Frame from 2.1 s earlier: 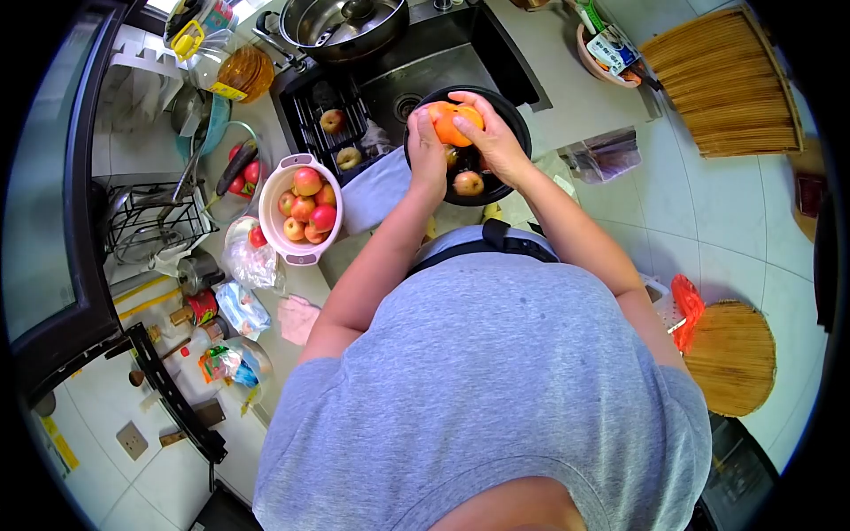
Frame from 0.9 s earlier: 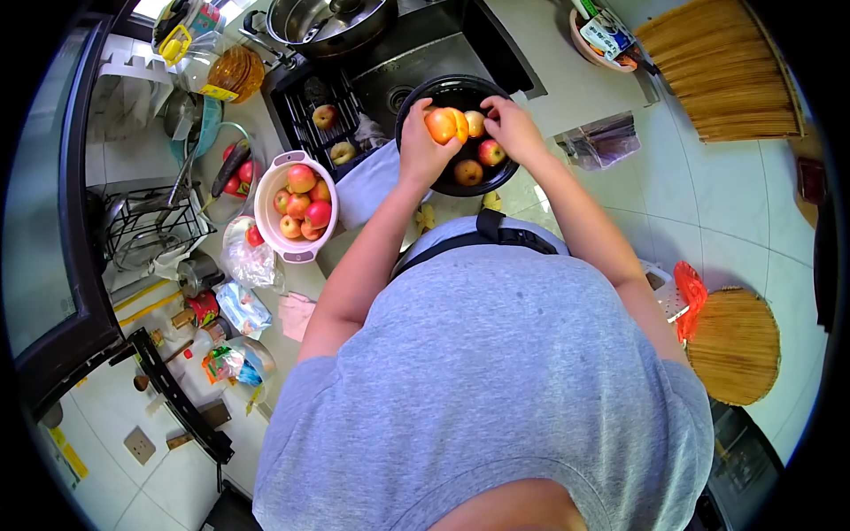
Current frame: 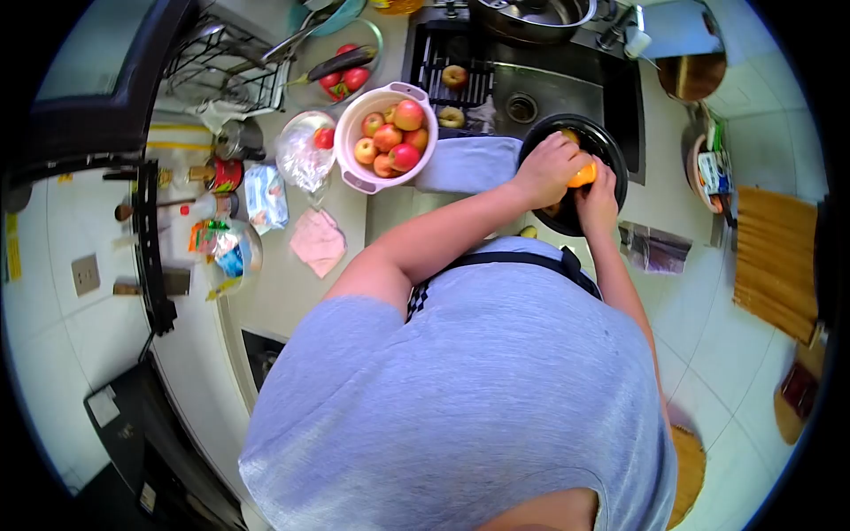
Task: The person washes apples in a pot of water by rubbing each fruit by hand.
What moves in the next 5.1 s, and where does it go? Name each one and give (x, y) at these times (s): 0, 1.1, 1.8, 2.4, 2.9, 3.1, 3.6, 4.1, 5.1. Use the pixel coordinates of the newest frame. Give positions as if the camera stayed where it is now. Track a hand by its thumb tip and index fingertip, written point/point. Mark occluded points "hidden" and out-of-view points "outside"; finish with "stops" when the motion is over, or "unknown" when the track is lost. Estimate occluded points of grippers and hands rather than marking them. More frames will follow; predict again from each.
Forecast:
large orange tomato-like fruit: (579, 171) (350, 132) stops
red and pale yellow apple: hidden hidden (567, 171) (589, 170) (590, 163) (593, 164) (599, 160) (600, 163) (595, 169)
left hand: (568, 181)/(588, 160) (356, 141)/(331, 121) (537, 119)/(541, 113) (577, 183)/(596, 157) (591, 184)/(596, 150) (594, 181)/(598, 147) (596, 160)/(598, 143) (581, 170)/(588, 144) (604, 178)/(609, 155)
right hand: (580, 188)/(594, 156) (578, 192)/(586, 164) (555, 188)/(570, 162) (594, 171)/(584, 154) (598, 159)/(585, 146) (603, 160)/(589, 148) (608, 156)/(592, 141) (609, 157)/(598, 148) (600, 152)/(585, 162)

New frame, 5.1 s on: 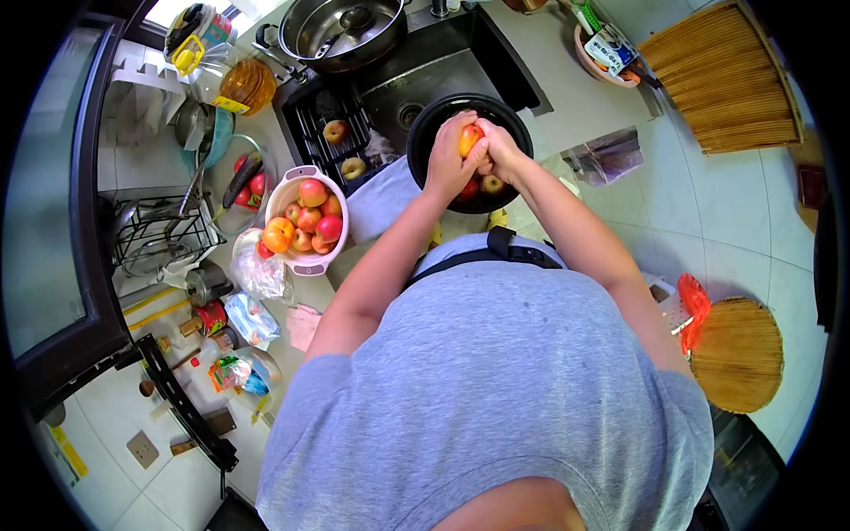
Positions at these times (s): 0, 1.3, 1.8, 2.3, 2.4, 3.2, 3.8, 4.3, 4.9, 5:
red and pale yellow apple: (470, 141) (470, 134) (453, 140) (387, 161) (370, 167) (283, 204) stops
red apple with yellow patch: (493, 183) (493, 183) (493, 183) (484, 177) (482, 176) (469, 167) (467, 155) (465, 142) stops
left hand: (486, 142)/(477, 118) (475, 128)/(471, 119) (466, 142)/(447, 122) (468, 153)/(469, 148) (466, 151)/(466, 143) (292, 211)/(271, 200) (339, 157)/(336, 147) (472, 152)/(461, 128) (467, 158)/(460, 125) (465, 161)/(461, 125)
right hand: (476, 118)/(469, 136) (478, 115)/(463, 141) (489, 146)/(489, 125) (485, 181)/(487, 176) (482, 182)/(487, 172) (478, 180)/(471, 149) (476, 176)/(477, 156) (481, 129)/(466, 123) (474, 137)/(463, 118) (474, 138)/(459, 121)

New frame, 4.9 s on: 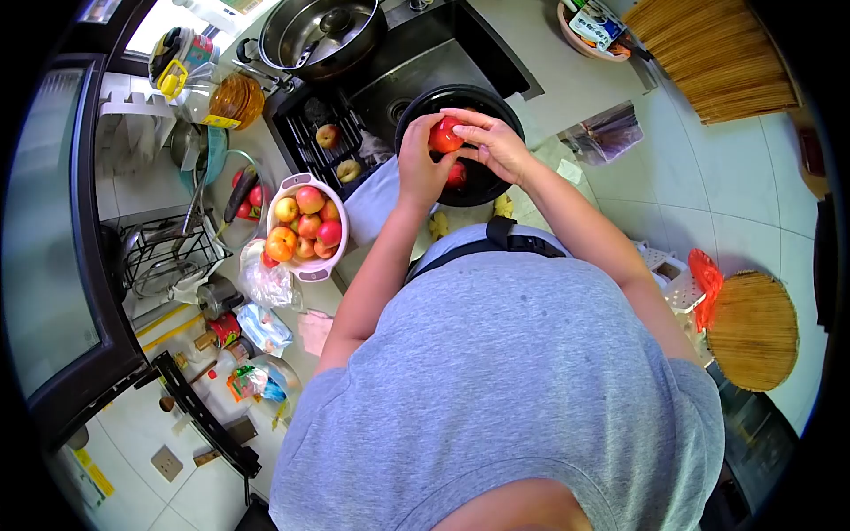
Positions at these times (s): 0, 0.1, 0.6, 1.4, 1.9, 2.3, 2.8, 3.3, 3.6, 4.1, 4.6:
red apple with yellow patch: (446, 134) (448, 136) (461, 140) (453, 138) (446, 129) (462, 142) (471, 140) (470, 140) (459, 133) (454, 137) (427, 151)
left hand: (454, 151)/(443, 119) (452, 154)/(443, 119) (462, 158)/(451, 128) (463, 144)/(449, 116) (429, 120)/(445, 122) (451, 123)/(457, 128) (476, 132)/(473, 124) (435, 128)/(430, 119) (446, 157)/(444, 145) (461, 167)/(445, 128) (436, 159)/(420, 137)
right hand: (458, 130)/(446, 111) (458, 131)/(442, 115) (459, 144)/(456, 129) (460, 114)/(445, 127) (438, 121)/(448, 115) (463, 114)/(452, 132) (470, 111)/(467, 135) (459, 152)/(464, 128) (472, 147)/(468, 138) (455, 156)/(450, 115) (441, 156)/(437, 120)

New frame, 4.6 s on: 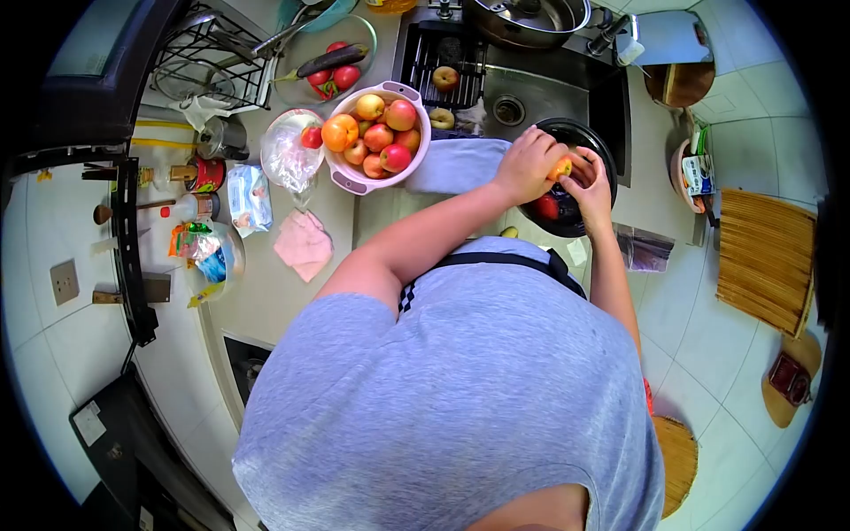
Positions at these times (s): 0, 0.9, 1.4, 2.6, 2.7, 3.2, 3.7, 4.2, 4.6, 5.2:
red apple with yellow patch: (559, 166) (361, 160) stops
yellow-green and red apple: hidden (565, 152) (565, 163) (594, 178) (598, 174) (590, 172) (591, 174) (588, 172) (572, 179) (581, 173)
left hand: (555, 176)/(564, 152) (365, 174)/(356, 147) (510, 149)/(518, 129) (602, 189)/(604, 166) (609, 181)/(599, 166) (589, 145)/(576, 156) (592, 149)/(574, 153) (583, 147)/(572, 141) (559, 164)/(563, 153) (576, 187)/(595, 163)
right hand: (560, 177)/(576, 149) (564, 177)/(570, 140) (552, 174)/(569, 153) (605, 162)/(592, 182) (609, 161)/(590, 175) (598, 179)/(595, 154) (602, 175)/(595, 151) (610, 170)/(600, 155) (569, 183)/(576, 164) (563, 178)/(588, 152)

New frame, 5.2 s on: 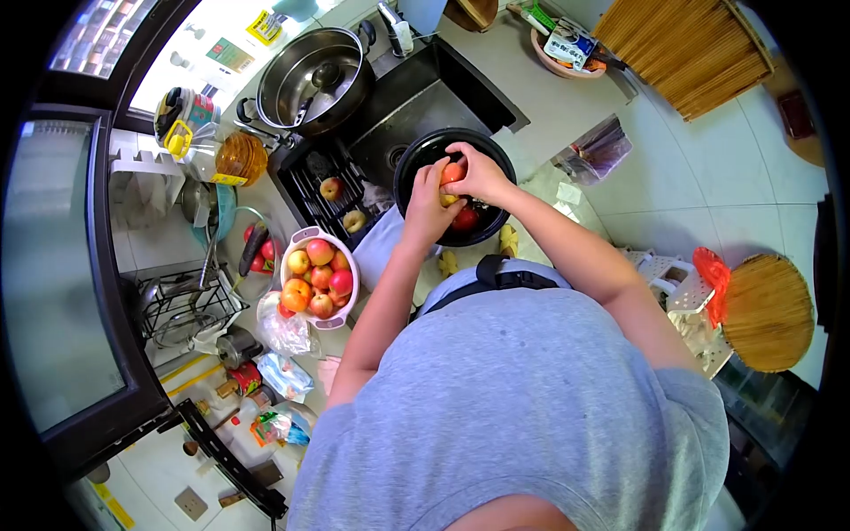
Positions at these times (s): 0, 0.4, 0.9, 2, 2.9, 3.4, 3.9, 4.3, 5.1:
left hand: (457, 194)/(447, 163) (453, 177)/(443, 154) (454, 185)/(437, 158) (450, 207)/(438, 196) (452, 193)/(436, 162) (459, 195)/(442, 158) (464, 181)/(453, 170) (437, 158)/(437, 168) (462, 175)/(451, 168)
right hand: (443, 196)/(446, 153) (434, 171)/(446, 154) (440, 167)/(439, 156) (441, 185)/(438, 189) (444, 192)/(442, 154) (457, 171)/(445, 156) (457, 158)/(450, 179) (448, 158)/(456, 167) (456, 165)/(458, 191)

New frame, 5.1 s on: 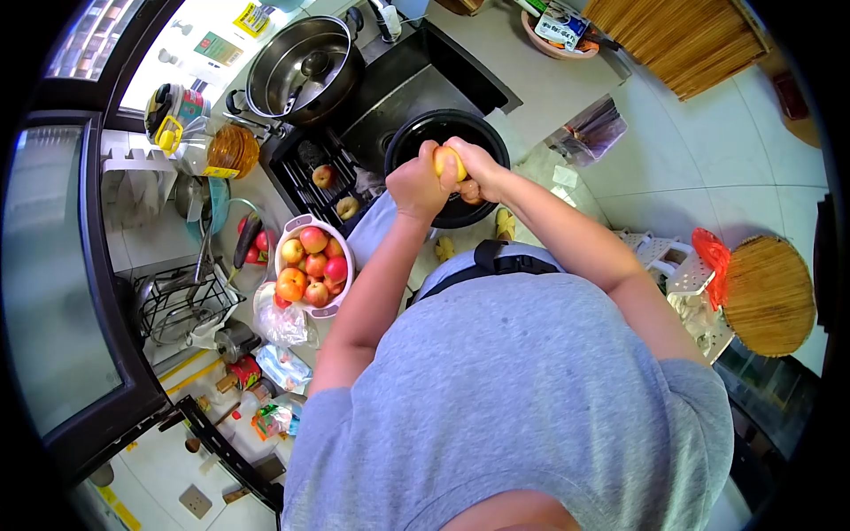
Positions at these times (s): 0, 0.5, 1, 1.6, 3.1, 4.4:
yellow-green and red apple: (449, 163) (441, 156) (435, 153) (427, 163) (282, 274) (291, 268)
left hand: (453, 154)/(442, 148) (397, 150)/(413, 155) (411, 180)/(407, 168) (417, 171)/(406, 160) (290, 271)/(268, 268) (425, 150)/(443, 160)
right hand: (447, 145)/(449, 171) (435, 160)/(439, 138) (450, 185)/(416, 165) (446, 181)/(418, 120) (468, 170)/(450, 139) (444, 177)/(427, 144)

